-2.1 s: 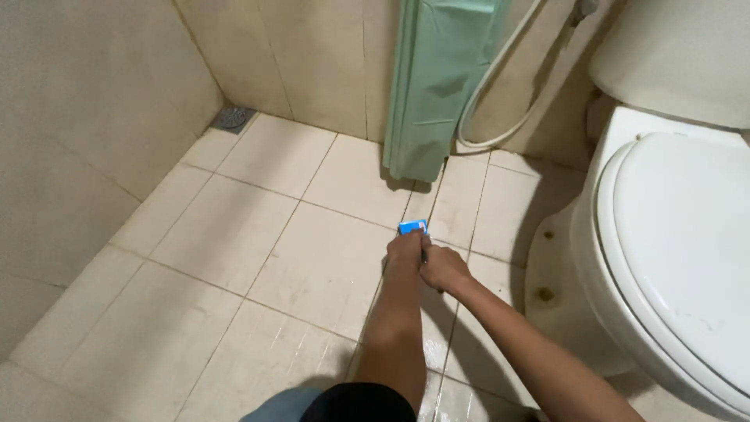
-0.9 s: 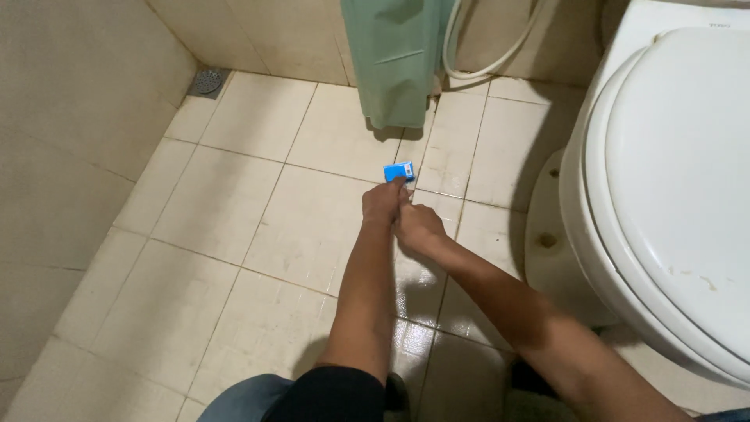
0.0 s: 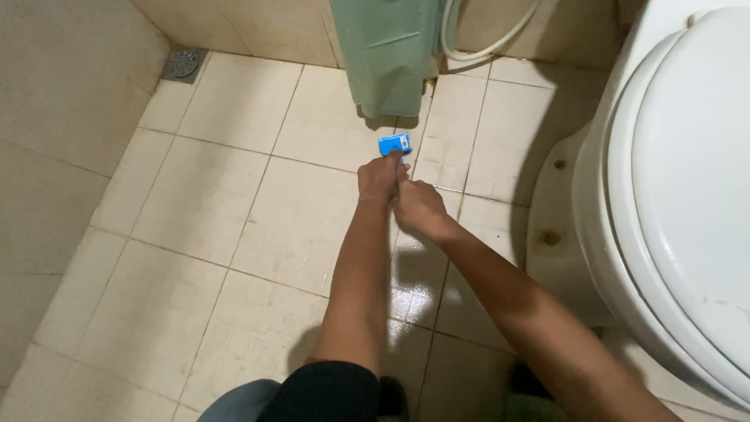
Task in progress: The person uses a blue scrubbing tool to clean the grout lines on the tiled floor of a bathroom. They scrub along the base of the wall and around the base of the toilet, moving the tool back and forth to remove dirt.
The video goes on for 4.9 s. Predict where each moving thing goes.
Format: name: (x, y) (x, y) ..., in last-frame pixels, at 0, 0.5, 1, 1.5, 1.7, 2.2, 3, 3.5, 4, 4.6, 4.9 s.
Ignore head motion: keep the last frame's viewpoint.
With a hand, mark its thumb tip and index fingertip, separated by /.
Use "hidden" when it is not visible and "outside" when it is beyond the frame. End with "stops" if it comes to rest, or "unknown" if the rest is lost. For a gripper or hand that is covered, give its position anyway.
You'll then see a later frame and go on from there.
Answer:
blue scrub brush: (394, 145) (389, 161) (389, 163) (393, 152) (394, 148) (390, 150) (384, 161) (397, 148) (404, 141) (395, 157) (387, 165)
left hand: (405, 167)/(402, 155) (400, 183)/(396, 171) (400, 183)/(395, 171) (405, 173)/(400, 160) (406, 168)/(401, 157) (402, 174)/(398, 167) (399, 179)/(394, 169) (410, 166)/(406, 156) (417, 162)/(412, 153) (402, 172)/(404, 174) (393, 174)/(397, 181)
right hand: (397, 198)/(403, 165) (388, 215)/(397, 186) (386, 215)/(395, 189) (388, 205)/(397, 175) (393, 201)/(403, 165) (396, 191)/(402, 185) (382, 215)/(394, 191) (395, 198)/(407, 172) (408, 195)/(415, 158) (391, 214)/(402, 180) (383, 216)/(393, 183)

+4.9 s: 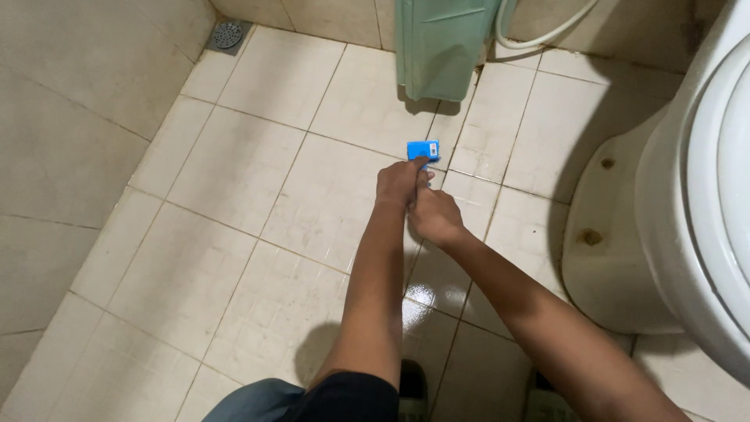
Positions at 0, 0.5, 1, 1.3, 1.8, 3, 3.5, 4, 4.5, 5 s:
blue scrub brush: (422, 151) (427, 142) (440, 119) (443, 116) (432, 138) (429, 143) (442, 128) (415, 147) (318, 179) (340, 152)
left hand: (426, 162)/(429, 169) (434, 155)/(432, 162) (448, 143)/(447, 131) (455, 137)/(450, 127) (438, 160)/(436, 149) (440, 163)/(436, 152) (450, 142)/(447, 148) (425, 168)/(420, 160) (346, 190)/(337, 187) (365, 181)/(346, 175)
right hand: (414, 203)/(426, 169) (420, 192)/(433, 161) (431, 173)/(443, 153) (435, 166)/(448, 144) (418, 189)/(429, 174) (424, 188)/(437, 162) (438, 173)/(452, 148) (411, 194)/(421, 169) (341, 222)/(335, 189) (364, 176)/(357, 162)

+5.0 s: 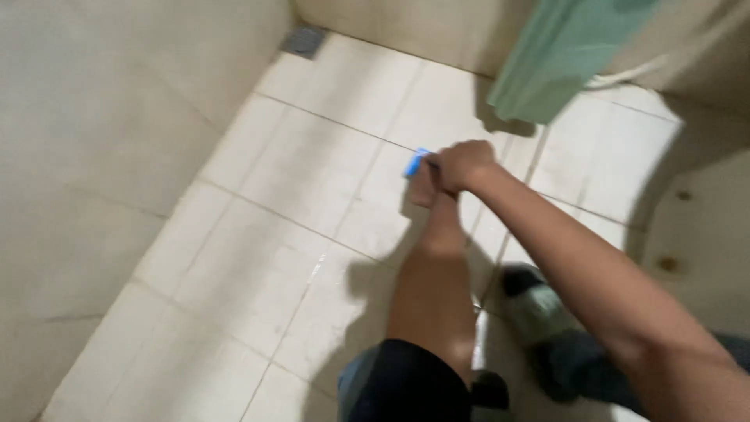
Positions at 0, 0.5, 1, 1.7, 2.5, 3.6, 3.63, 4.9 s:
blue scrub brush: (416, 163) (340, 190) (306, 229) (301, 236) (310, 229) (321, 214) (322, 215) (305, 227)
left hand: (437, 194)/(416, 186) (354, 190)/(352, 192) (317, 238)/(312, 230) (323, 242)/(312, 235) (334, 228)/(323, 233) (351, 216)/(338, 219) (352, 216)/(340, 221) (338, 219)/(322, 228)
right hand: (446, 189)/(434, 175) (369, 211)/(359, 191) (327, 285)/(319, 249) (326, 278)/(331, 260) (340, 264)/(333, 242) (360, 121)/(367, 111) (358, 148)/(366, 136) (351, 248)/(330, 226)

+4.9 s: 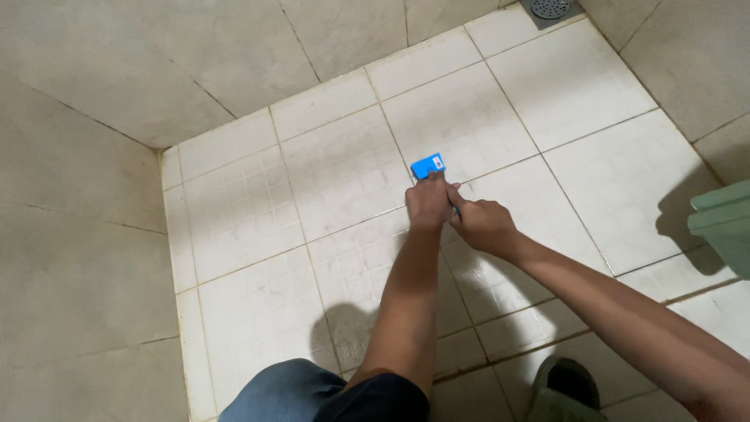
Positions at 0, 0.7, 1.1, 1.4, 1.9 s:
blue scrub brush: (428, 168) (433, 166) (433, 180) (426, 173) (415, 150)
left hand: (458, 185)/(439, 181) (440, 188)/(439, 178) (441, 201)/(440, 192) (436, 196)/(436, 187) (430, 174)/(422, 162)
right hand: (450, 216)/(449, 184) (453, 226)/(451, 189) (451, 238)/(448, 199) (455, 230)/(443, 190) (433, 202)/(429, 169)

